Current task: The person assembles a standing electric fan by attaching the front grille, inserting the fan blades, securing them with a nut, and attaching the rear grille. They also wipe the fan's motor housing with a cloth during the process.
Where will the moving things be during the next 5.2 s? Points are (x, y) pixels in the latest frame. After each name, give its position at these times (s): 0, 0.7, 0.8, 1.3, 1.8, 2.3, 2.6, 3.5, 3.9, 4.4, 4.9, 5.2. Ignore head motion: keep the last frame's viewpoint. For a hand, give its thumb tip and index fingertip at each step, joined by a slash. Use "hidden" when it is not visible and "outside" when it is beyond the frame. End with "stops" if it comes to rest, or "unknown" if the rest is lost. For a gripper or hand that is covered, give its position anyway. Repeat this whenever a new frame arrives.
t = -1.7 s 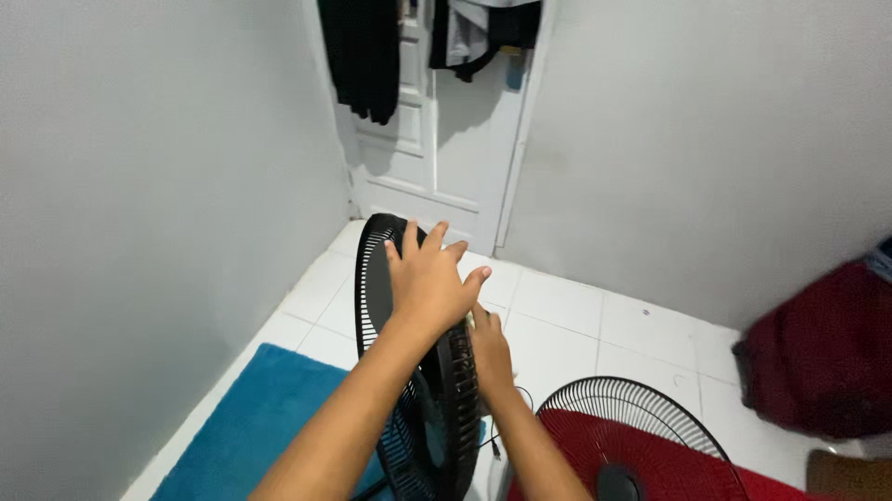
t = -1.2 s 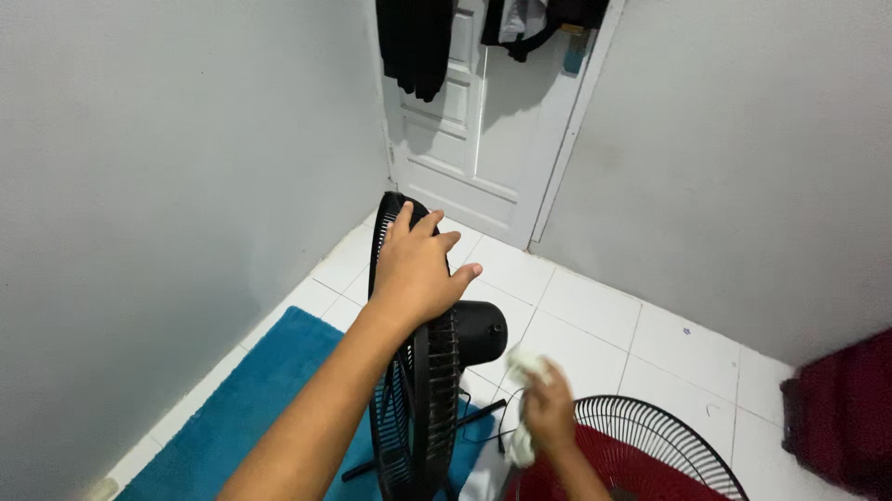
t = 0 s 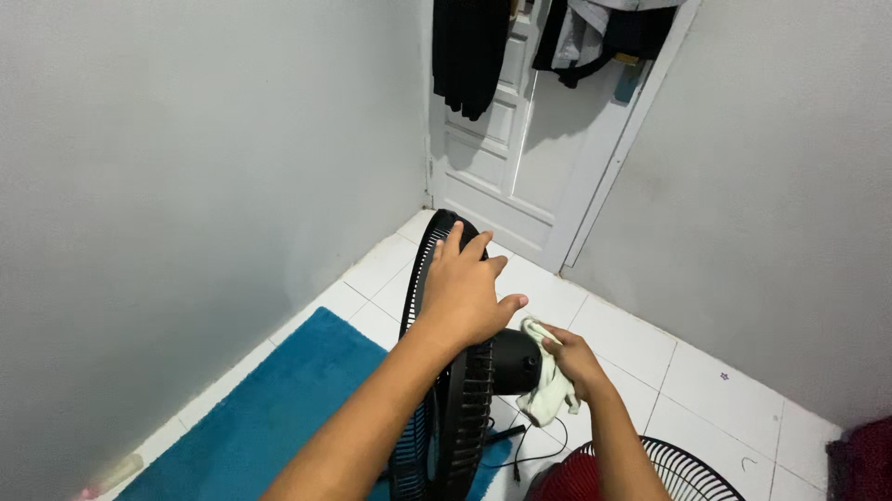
pale green cloth: (548, 380) (550, 365) (553, 365) (561, 362) (562, 360) (543, 408) (543, 394) (534, 393) (546, 377) (527, 360) (535, 379) (527, 333)
left hand: (524, 302)/(501, 261) (527, 296)/(498, 246) (529, 295)/(500, 245) (526, 290)/(495, 244) (518, 283)/(489, 237) (514, 283)/(484, 237) (515, 283)/(486, 238) (518, 276)/(488, 237) (520, 274)/(490, 235) stops
right hand: (543, 340)/(533, 327) (539, 341)/(534, 322) (537, 334)/(532, 314) (520, 321)/(520, 315) (525, 312)/(517, 314) (554, 349)/(540, 347) (561, 361)/(561, 350) (539, 380)/(547, 381) (512, 385)/(549, 363) (509, 384)/(531, 365) (514, 393)/(531, 375) (513, 349)/(520, 331)

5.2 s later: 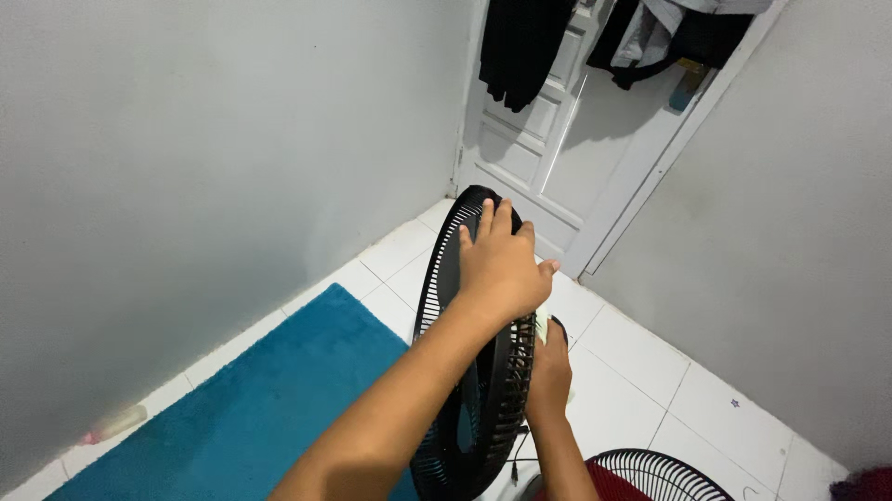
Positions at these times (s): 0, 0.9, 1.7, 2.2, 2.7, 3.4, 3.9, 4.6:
pale green cloth: (542, 327) (551, 387) (549, 366) (512, 398) (510, 392) (506, 420) (513, 389) (567, 356)
left hand: (554, 265)/(525, 225) (451, 290)/(460, 288) (448, 314)/(451, 298) (444, 305)/(446, 296) (443, 304)/(445, 294) (441, 310)/(444, 299) (440, 305)/(446, 296) (447, 308)/(450, 297)
right hand: (526, 341)/(535, 325) (579, 350)/(570, 340) (573, 328)/(561, 322) (502, 396)/(509, 386) (512, 372)/(504, 375) (519, 370)/(511, 369) (510, 374)/(500, 364) (585, 339)/(587, 327)

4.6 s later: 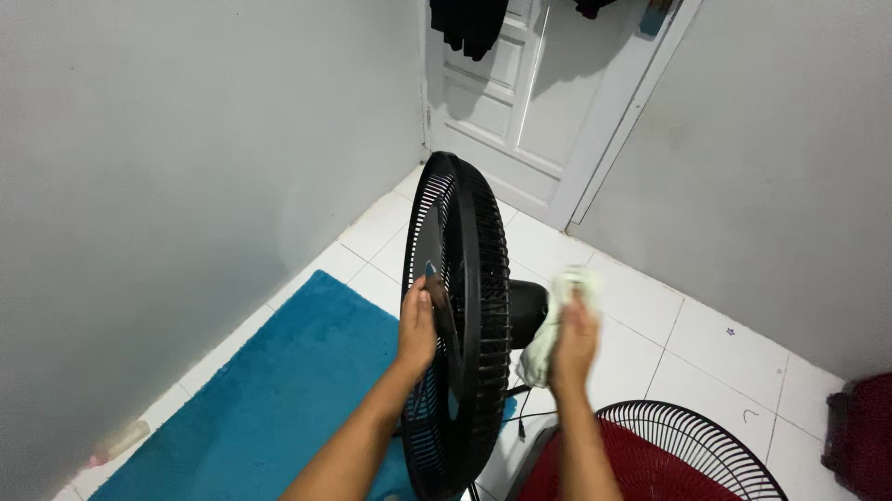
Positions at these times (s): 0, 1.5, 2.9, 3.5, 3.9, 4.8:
pale green cloth: (555, 324) (517, 356) outside stops
black round front fan grille: (662, 466) (662, 466) outside outside outside (247, 22)
black standing fan: (463, 317) (452, 342) (465, 332) stops
left hand: (422, 292)/(426, 279) (431, 312)/(434, 291) outside outside outside (116, 175)/(131, 155)
right hand: (570, 307)/(572, 293) (527, 382)/(525, 365) outside outside outside (428, 250)/(415, 247)

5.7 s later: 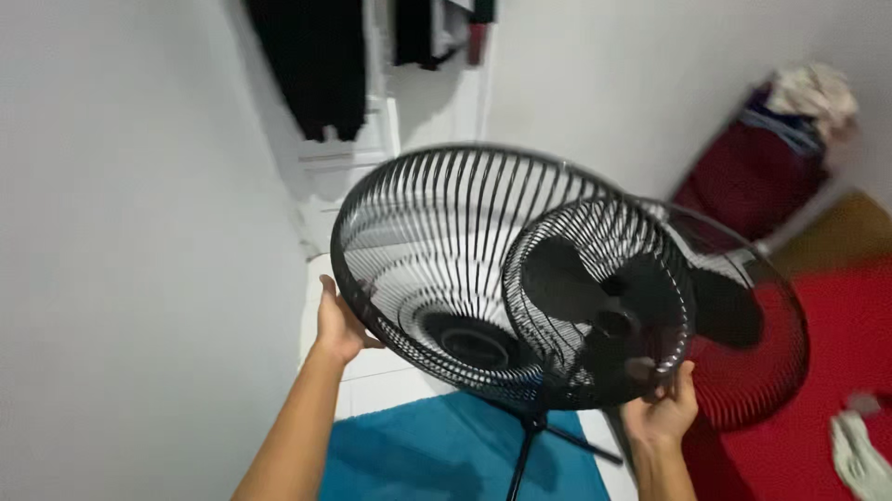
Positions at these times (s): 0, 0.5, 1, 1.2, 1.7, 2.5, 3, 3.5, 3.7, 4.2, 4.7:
black round front fan grille: (505, 285) (509, 452) (527, 458) (537, 455) (554, 440) (558, 435) (557, 433) (564, 429) (572, 422) (602, 384) (603, 380)
left hand: (322, 280)/(365, 284) (413, 326)/(433, 329) (434, 332)/(449, 325) (435, 329)/(450, 319) (448, 300)/(471, 302) (460, 290)/(481, 297) (458, 290)/(481, 298) (462, 286)/(484, 294) (467, 281)/(486, 290) (490, 267)/(504, 283) (488, 266)/(502, 282)
right hand: (691, 365)/(671, 377) outside/(667, 472) (673, 493)/(648, 467) (682, 490)/(656, 465) (681, 491)/(656, 465) (681, 486)/(653, 457) (689, 484)/(660, 455) (704, 486)/(672, 454) (714, 486)/(681, 454) (725, 477)/(681, 446) (719, 451)/(681, 425)

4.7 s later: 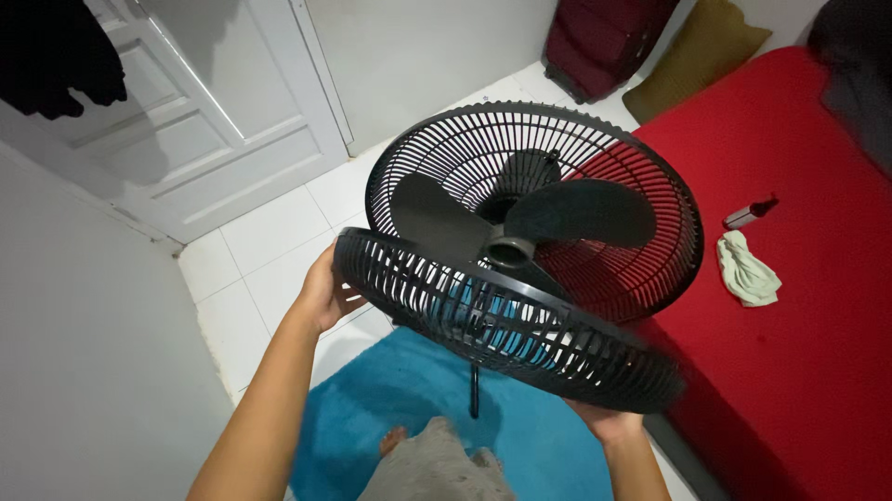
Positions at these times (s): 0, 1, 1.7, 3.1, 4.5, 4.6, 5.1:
black round front fan grille: (505, 323) (512, 242) (519, 242) (508, 243) (503, 232) stops
black standing fan: (528, 221) (528, 221) (528, 221) (518, 219) (511, 209) stops
left hand: (338, 238)/(367, 246) (355, 194)/(378, 206) (364, 187)/(377, 200) (336, 203)/(370, 200) (336, 213)/(367, 204) (336, 213)/(367, 204) (340, 215)/(368, 211)
right hand: (626, 350)/(588, 335) (634, 309)/(589, 319) (636, 307)/(590, 315) (671, 316)/(640, 300) (690, 247)/(680, 241) (690, 245)/(678, 241) (588, 196)/(659, 153)

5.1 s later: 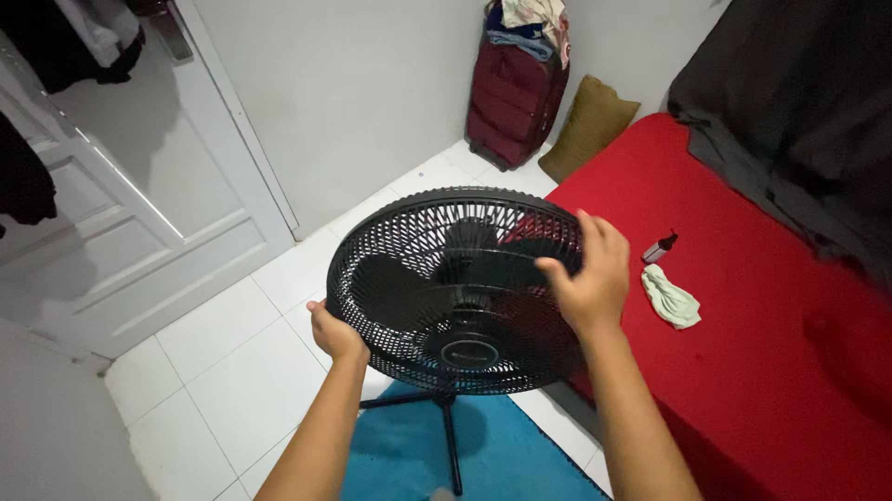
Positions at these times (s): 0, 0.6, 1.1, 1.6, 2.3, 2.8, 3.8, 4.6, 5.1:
black round front fan grille: (468, 302) (472, 299) (474, 302) (474, 302) (477, 300) (488, 297) stops
left hand: (308, 306)/(334, 297) (315, 302)/(339, 295) (326, 302)/(341, 294) (326, 278)/(330, 264) (404, 267)/(360, 232) (396, 264)/(353, 232) (318, 264)/(333, 257) (307, 308)/(332, 300) (296, 315)/(328, 305)
right hand: (539, 260)/(585, 217) (466, 206)/(500, 187) (474, 185)/(492, 191) (484, 182)/(506, 190) (544, 190)/(547, 185) (654, 303)/(625, 296) (627, 321)/(601, 306) (615, 324)/(600, 305) (613, 334)/(597, 317)

